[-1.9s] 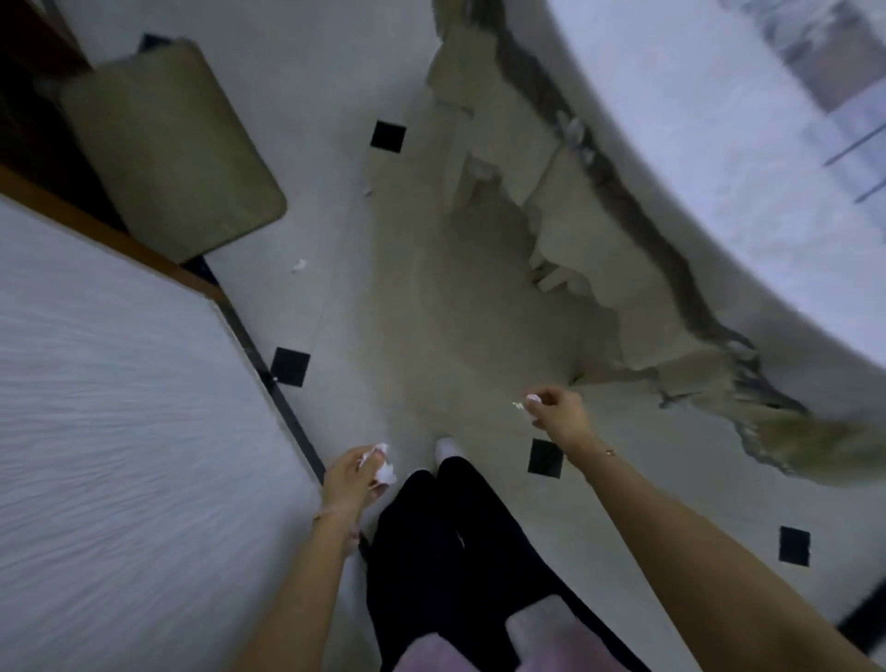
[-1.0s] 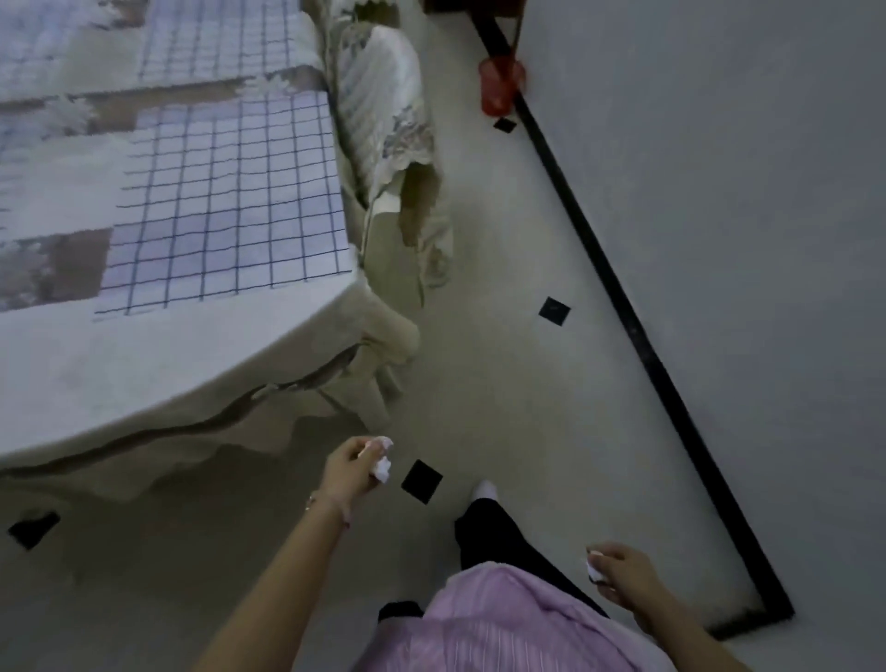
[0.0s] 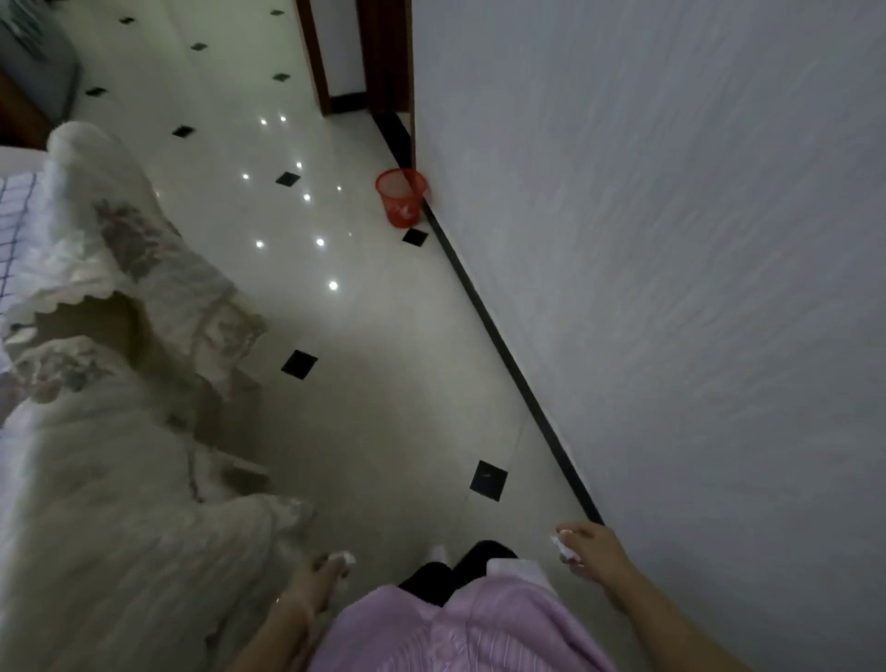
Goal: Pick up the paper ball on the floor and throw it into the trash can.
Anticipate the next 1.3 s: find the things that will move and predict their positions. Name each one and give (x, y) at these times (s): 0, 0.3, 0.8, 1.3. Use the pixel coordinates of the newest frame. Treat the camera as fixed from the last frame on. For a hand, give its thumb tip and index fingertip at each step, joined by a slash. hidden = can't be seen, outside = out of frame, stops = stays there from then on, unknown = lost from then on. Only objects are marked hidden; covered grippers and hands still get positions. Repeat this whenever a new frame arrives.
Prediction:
larger white crumpled paper ball: (342, 563) (388, 359) hidden hidden
white crumpled paper ball: (565, 547) (568, 441) (492, 227) (451, 168)
left hand: (352, 548)/(345, 569) (389, 352)/(394, 354) unknown
right hand: (564, 546)/(561, 555) (568, 440)/(564, 445) (489, 226)/(485, 223) (450, 158)/(447, 169)

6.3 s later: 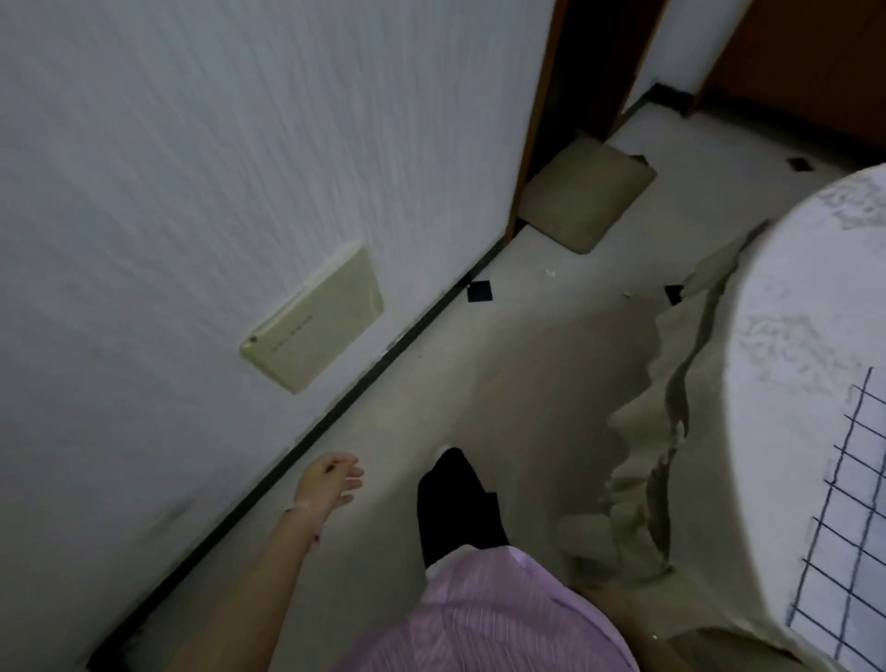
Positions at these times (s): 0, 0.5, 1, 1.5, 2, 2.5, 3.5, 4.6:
small white paper ball: (550, 273) (550, 273) (550, 273) (550, 273) (550, 273) (551, 277) (619, 111) (644, 167)
small white paper ball: (627, 294) (627, 294) (627, 294) (627, 294) (627, 294) (628, 296) (710, 169) (597, 203)

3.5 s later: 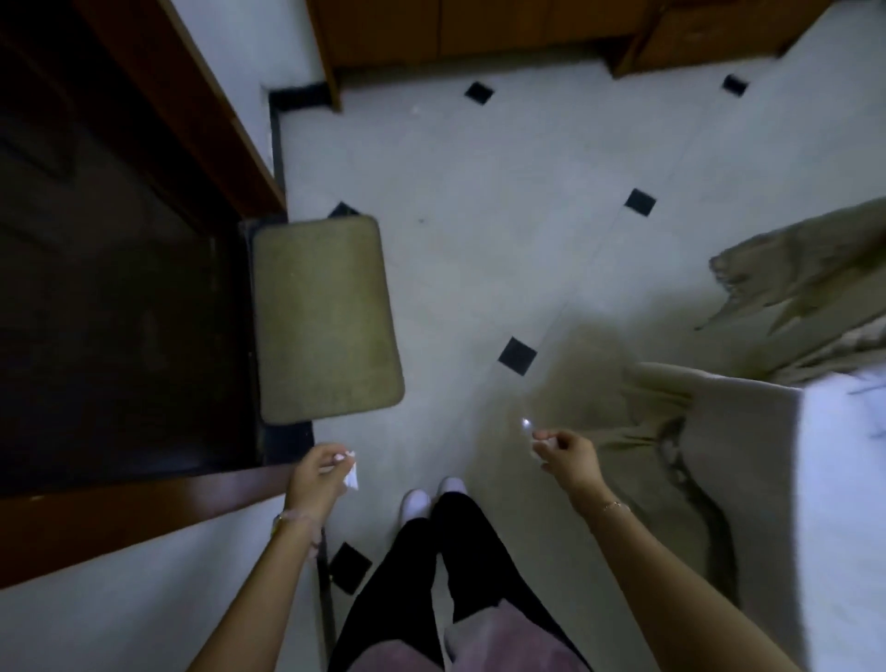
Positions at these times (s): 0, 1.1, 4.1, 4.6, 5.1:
small white paper ball: (349, 472) (434, 442) outside outside hidden
small white paper ball: (537, 446) outside outside outside outside
left hand: (351, 458)/(352, 456) (405, 454)/(403, 453) outside outside outside
right hand: (536, 444)/(533, 441) outside outside outside outside

